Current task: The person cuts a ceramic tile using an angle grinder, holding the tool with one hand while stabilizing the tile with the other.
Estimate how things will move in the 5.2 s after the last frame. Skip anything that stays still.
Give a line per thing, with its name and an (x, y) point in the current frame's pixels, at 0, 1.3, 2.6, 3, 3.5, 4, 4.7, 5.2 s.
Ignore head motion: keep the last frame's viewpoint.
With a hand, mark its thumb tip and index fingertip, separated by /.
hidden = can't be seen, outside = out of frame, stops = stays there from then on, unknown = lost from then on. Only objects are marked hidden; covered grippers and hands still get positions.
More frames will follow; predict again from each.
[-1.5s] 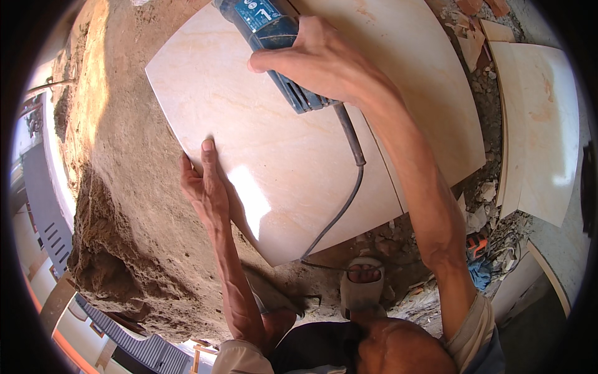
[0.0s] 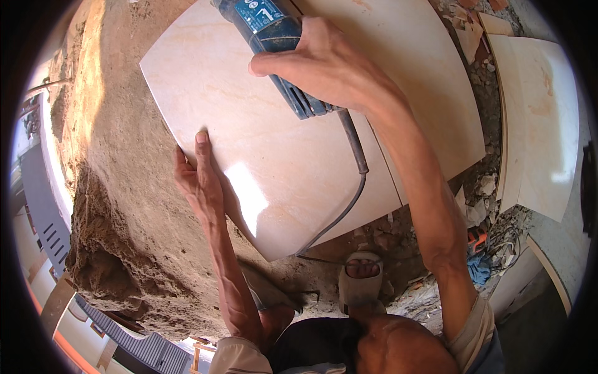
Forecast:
blue corded angle grinder: (271, 30) (442, 245) (270, 34) (279, 14) (256, 7) (280, 40) (296, 58) (297, 59)
left hand: (203, 134)/(204, 147) (201, 107)/(201, 114) (194, 131)/(199, 141) stops
right hand: (252, 80)/(295, 62) (444, 197)/(448, 56) (263, 79)/(292, 49) (259, 63)/(287, 38) (250, 47)/(279, 38) (268, 85)/(297, 59) (284, 102)/(306, 72) (285, 104)/(306, 75)

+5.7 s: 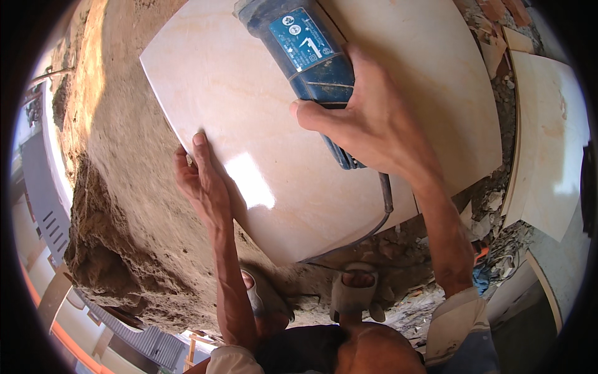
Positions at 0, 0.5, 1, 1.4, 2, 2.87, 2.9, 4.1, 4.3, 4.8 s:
blue corded angle grinder: (316, 62) (297, 42) (289, 24) (288, 23) (295, 29) (303, 39) (303, 39) (310, 57) stops
left hand: (198, 135)/(202, 145) (199, 137)/(199, 142) (200, 137)/(199, 137) (198, 136)/(200, 143) (198, 134)/(200, 141) (198, 133)/(202, 142) (198, 133)/(202, 142) (197, 131)/(197, 138) stops
right hand: (305, 111)/(332, 85) (289, 94)/(319, 74) (283, 75)/(316, 82) (282, 73)/(315, 81) (286, 79)/(319, 89) (294, 92)/(328, 102) (295, 92)/(328, 103) (306, 110)/(334, 111) (297, 113)/(325, 97) (306, 111)/(335, 96)

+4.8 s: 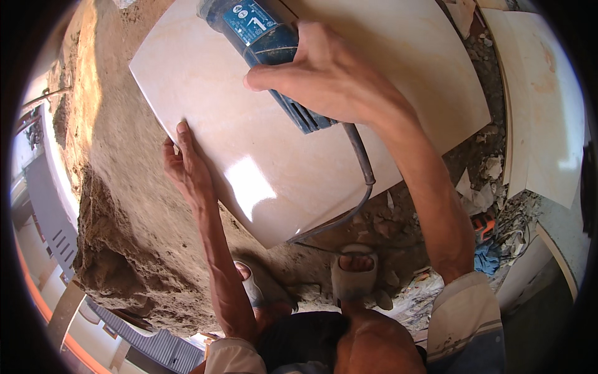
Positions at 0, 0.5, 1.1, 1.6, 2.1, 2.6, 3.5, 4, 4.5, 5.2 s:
blue corded angle grinder: (263, 38) (266, 40) (275, 48) (276, 51) (272, 48) (277, 53) (287, 63) (293, 68) (300, 75) (305, 84)
right hand: (262, 82)/(295, 71) (258, 89)/(291, 76) (274, 97)/(303, 94) (276, 99)/(307, 100) (267, 97)/(299, 79) (277, 101)/(306, 98) (290, 113)/(321, 116) (294, 118)/(325, 121) (301, 125)/(335, 134) (305, 133)/(336, 140)

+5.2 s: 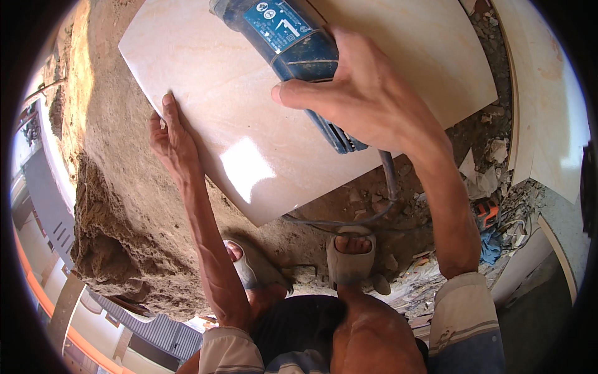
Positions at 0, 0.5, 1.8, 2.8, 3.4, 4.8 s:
blue corded angle grinder: (294, 45) (301, 54) (313, 68) (321, 78) (327, 84) (338, 100)
right hand: (294, 96)/(330, 106) (301, 106)/(335, 115) (304, 125)/(329, 96) (311, 137)/(336, 101) (322, 140)/(341, 116) (324, 156)/(347, 122)

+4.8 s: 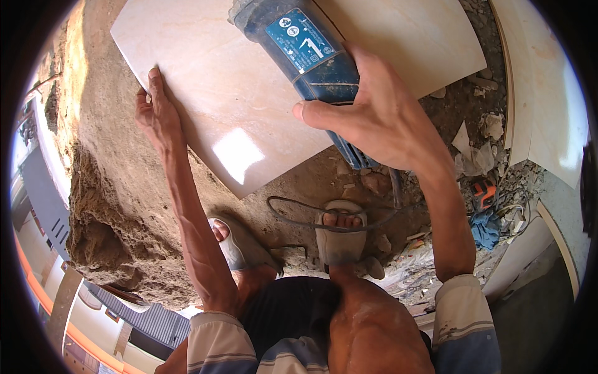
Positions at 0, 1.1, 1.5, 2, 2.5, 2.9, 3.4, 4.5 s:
blue corded angle grinder: (316, 62) (327, 76) (331, 83) (333, 88) (332, 89) (341, 95) (343, 100) (358, 128)
left hand: (156, 72)/(161, 81) (156, 70)/(160, 80) (156, 68)/(158, 82) (156, 68)/(159, 80) (153, 71)/(154, 77) (155, 68)/(155, 80) (156, 68)/(153, 78) (156, 66)/(149, 80)
right hand: (301, 115)/(328, 86) (322, 126)/(339, 95) (319, 139)/(342, 99) (322, 145)/(343, 103) (322, 143)/(341, 102) (326, 150)/(347, 108) (331, 156)/(349, 111) (346, 180)/(361, 129)

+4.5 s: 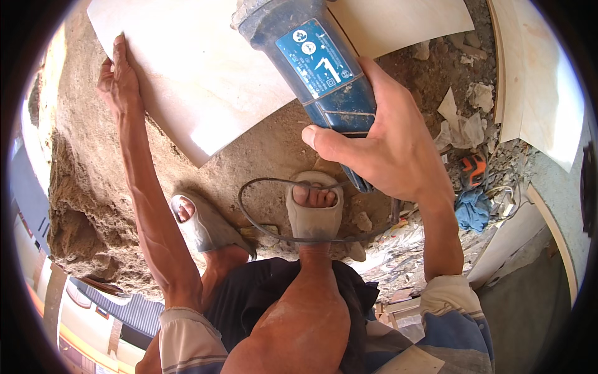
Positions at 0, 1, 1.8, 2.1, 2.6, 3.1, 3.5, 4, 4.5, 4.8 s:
blue corded angle grinder: (325, 77) (332, 92) (338, 103) (342, 109) (345, 119) (350, 127) (356, 132) (357, 137) (360, 143) (362, 146)
right hand: (310, 134)/(330, 81) (319, 148)/(338, 97) (328, 163)/(345, 110) (331, 170)/(349, 117) (339, 178)/(353, 125) (340, 186)/(357, 135) (345, 191)/(360, 136) (349, 194)/(365, 138) (352, 199)/(366, 148) (353, 201)/(368, 152)

